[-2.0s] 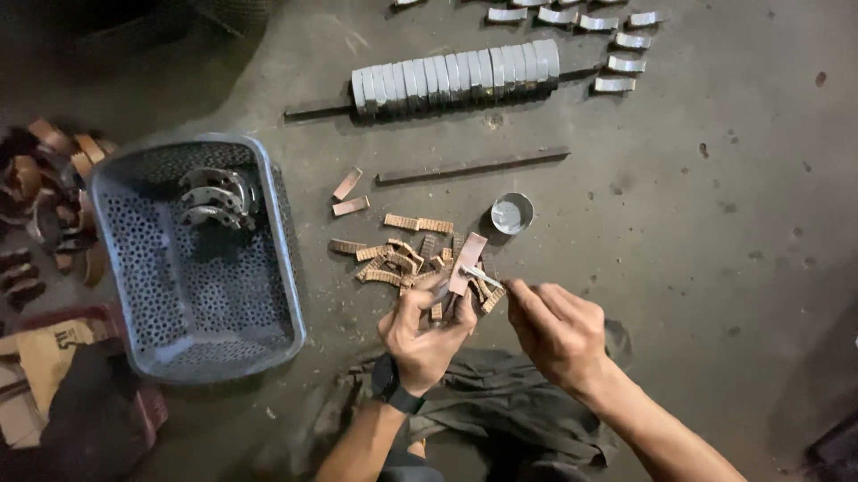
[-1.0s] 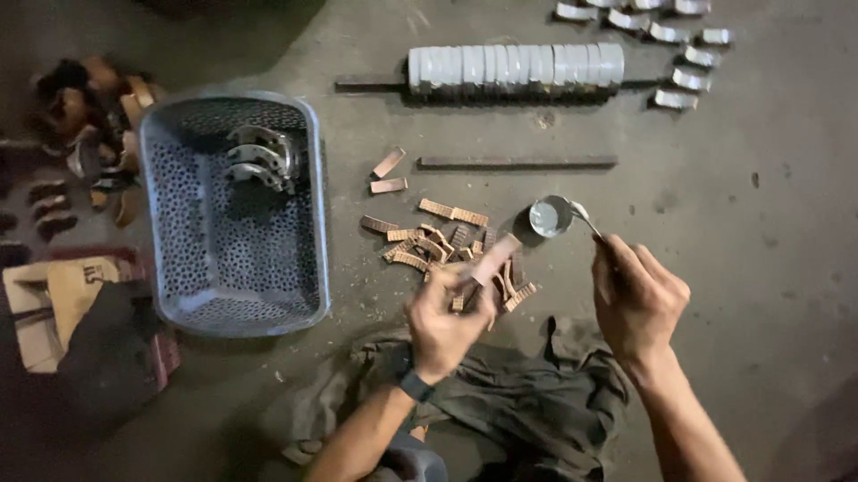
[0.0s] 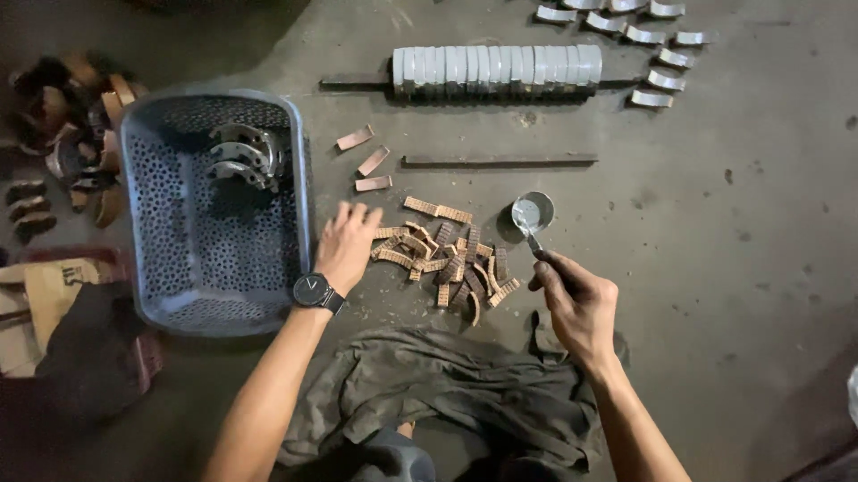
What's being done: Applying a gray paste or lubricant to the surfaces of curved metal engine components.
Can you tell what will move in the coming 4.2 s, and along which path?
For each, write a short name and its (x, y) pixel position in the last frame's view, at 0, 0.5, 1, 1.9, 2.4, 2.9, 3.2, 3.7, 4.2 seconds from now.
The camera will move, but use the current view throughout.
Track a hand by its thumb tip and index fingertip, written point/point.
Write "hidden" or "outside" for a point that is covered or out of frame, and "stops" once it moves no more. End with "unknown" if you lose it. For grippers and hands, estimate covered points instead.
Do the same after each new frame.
metal spatula: (534, 244) (541, 246) (535, 252) (544, 256) (537, 249) (528, 271) (535, 260) (594, 226) (502, 234)
ribbed curved strip: (382, 229) (387, 234) (457, 224) (492, 242) (493, 247) (504, 248) (512, 257) (502, 253) (497, 283)
left hand: (357, 228)/(368, 208) (387, 243)/(384, 221) (443, 254)/(442, 230) (483, 274)/(458, 271) (484, 280)/(468, 267) (494, 282)/(467, 280) (508, 290)/(483, 290) (487, 282)/(473, 270) (493, 263)/(516, 247)
right hand: (543, 264)/(542, 251) (551, 266)/(554, 253) (544, 276)/(558, 260) (564, 281)/(565, 265) (558, 271)/(552, 265) (549, 291)/(547, 278) (554, 279)/(556, 273) (601, 250)/(591, 252) (522, 265)/(517, 249)

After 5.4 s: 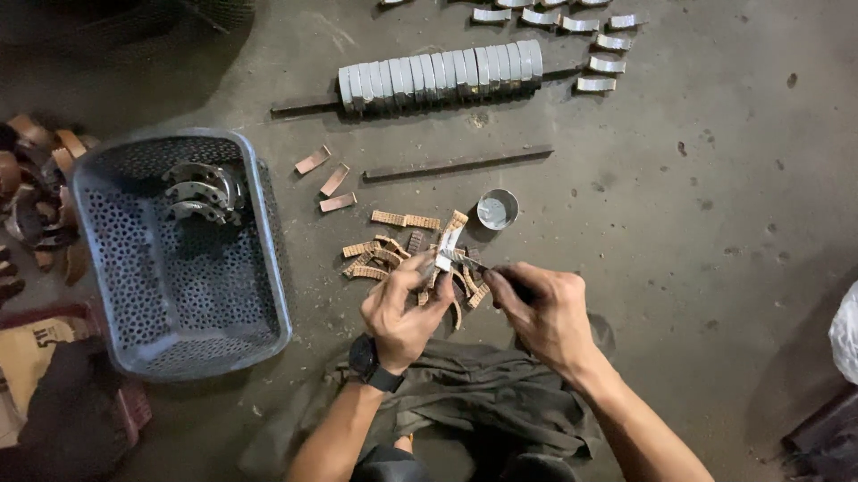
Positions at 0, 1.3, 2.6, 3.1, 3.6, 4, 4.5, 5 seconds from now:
metal spatula: (472, 264) (547, 237) (523, 237) (538, 229) (536, 220) (505, 263) (501, 246) (499, 242)
ribbed curved strip: (450, 241) (434, 27) stops
ribbed curved strip: (387, 217) (387, 217) (387, 217) (384, 218) (382, 219) (443, 241) (451, 243) (470, 249)
left hand: (446, 272)/(421, 273) (410, 50)/(395, 28) (486, 228)/(522, 188) (422, 205)/(410, 181) (366, 233)/(365, 222) (433, 271)/(421, 255) (451, 277)/(427, 278) (471, 285)/(445, 285)
right hand: (490, 279)/(491, 272) (557, 249)/(551, 264) (540, 239)/(537, 240) (545, 248)/(543, 238) (552, 239)/(561, 226) (525, 281)/(513, 289) (515, 269)/(511, 270) (518, 257)/(520, 257)

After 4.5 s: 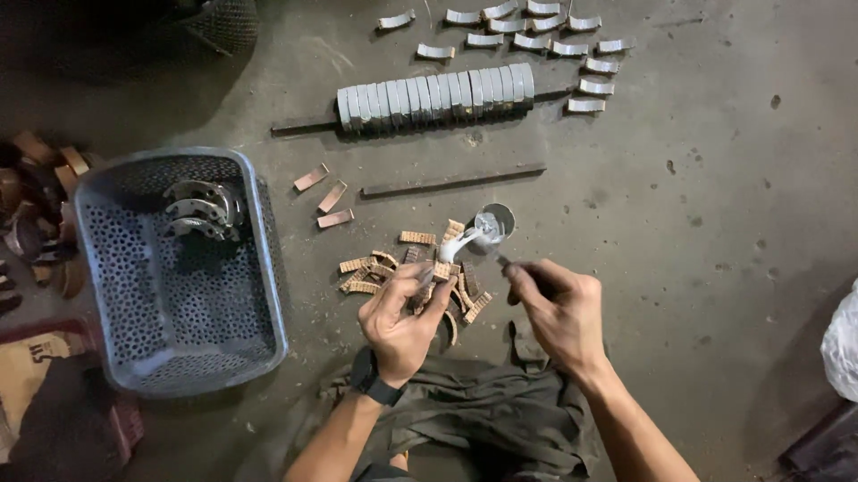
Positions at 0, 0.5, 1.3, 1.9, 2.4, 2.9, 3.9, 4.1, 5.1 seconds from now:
metal spatula: (496, 253) (494, 249) (494, 219) (479, 270) (483, 262) (548, 237) (517, 248) (508, 254) (499, 260)
ribbed curved strip: (448, 250) (465, 256) (480, 275) (455, 261) (458, 263) (386, 149) (441, 45) stops
ribbed curved strip: (417, 237) (417, 237) (417, 237) (417, 237) (417, 237) (417, 237) (417, 237) (417, 237) (459, 254)
left hand: (447, 284)/(425, 285) (467, 292)/(442, 291) (470, 303)/(448, 260) (453, 292)/(432, 288) (458, 293)/(434, 295) (375, 172)/(357, 170) (393, 256)/(394, 242) (403, 240)/(404, 225) (456, 287)/(436, 284)
right hand: (510, 275)/(506, 277) (512, 264)/(514, 264) (501, 255)/(498, 248) (494, 284)/(487, 290) (500, 277)/(501, 273) (561, 256)/(555, 260) (532, 265)/(532, 260) (529, 273)/(527, 267) (518, 275)/(515, 278)

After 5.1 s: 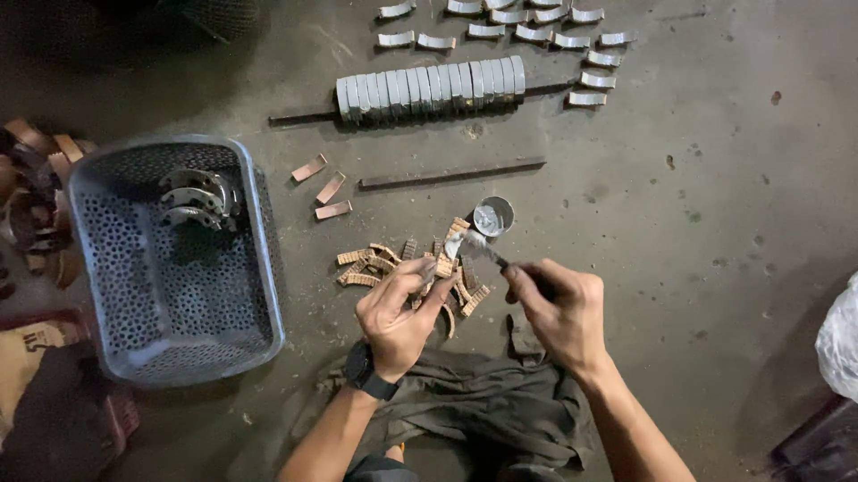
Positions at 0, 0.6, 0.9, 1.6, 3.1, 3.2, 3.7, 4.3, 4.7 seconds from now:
metal spatula: (492, 254) (537, 220) (462, 242) (468, 273) (527, 230) (528, 224) (474, 227) (460, 243) (460, 246)
ribbed curved strip: (452, 248) (461, 258) (464, 302) (459, 257) hidden hidden (444, 27) stops
ribbed curved strip: (353, 256) (353, 256) (353, 256) (353, 256) (353, 256) (353, 256) (352, 259) (386, 236) (438, 235)
left hand: (449, 280)/(429, 278) (447, 283)/(433, 267) (459, 272)/(472, 256) (450, 285)/(431, 278) unknown
right hand: (511, 270)/(508, 272) (547, 249)/(540, 250) (488, 270)/(480, 252) (492, 284)/(486, 296) (536, 248)/(531, 251) (538, 243)/(532, 247) (491, 244)/(489, 245) (482, 261)/(479, 270) (480, 260)/(475, 273)

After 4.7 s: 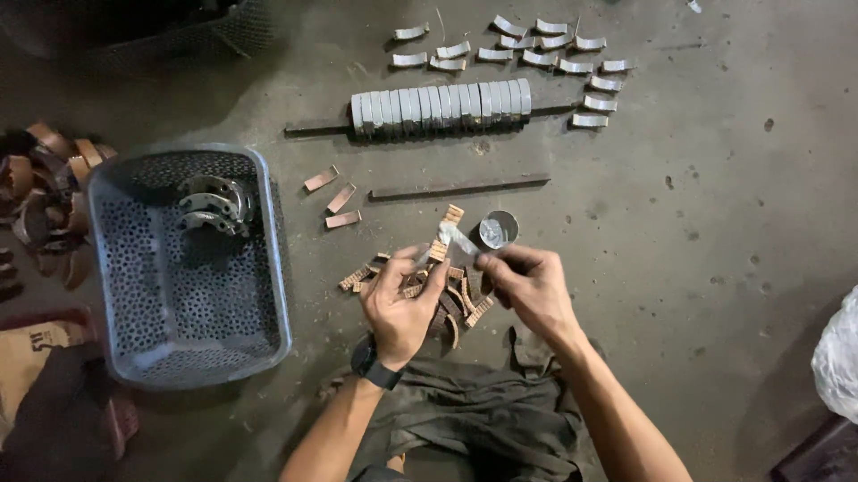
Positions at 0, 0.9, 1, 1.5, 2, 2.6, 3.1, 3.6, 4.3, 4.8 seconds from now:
metal spatula: (465, 245) (511, 209) (476, 219) (489, 207) (481, 241) (501, 221) (518, 247) (520, 239) (500, 252) (482, 266)
ribbed curved strip: (445, 233) (455, 263) (458, 275) (475, 252) (452, 234) (470, 225) (451, 14) hidden hidden (454, 28)
ribbed curved strip: (354, 277) (354, 277) (354, 277) (354, 277) (354, 277) (354, 277) (354, 277) (354, 277) (358, 271) (432, 247)
left hand: (444, 266)/(423, 265) (432, 262)/(432, 244) (441, 261)/(452, 247) (459, 276)/(448, 260) (446, 262)/(429, 254) (456, 263)/(436, 259) (426, 24)/(420, 21) unknown
right hand: (484, 258)/(479, 272) (526, 233)/(519, 236) (501, 245)/(496, 241) (501, 236)/(496, 235) (496, 262)/(490, 266) (519, 240)/(514, 243) (531, 261)/(525, 273) (532, 255)/(525, 260) (518, 273)/(511, 277) (508, 282)/(503, 292)

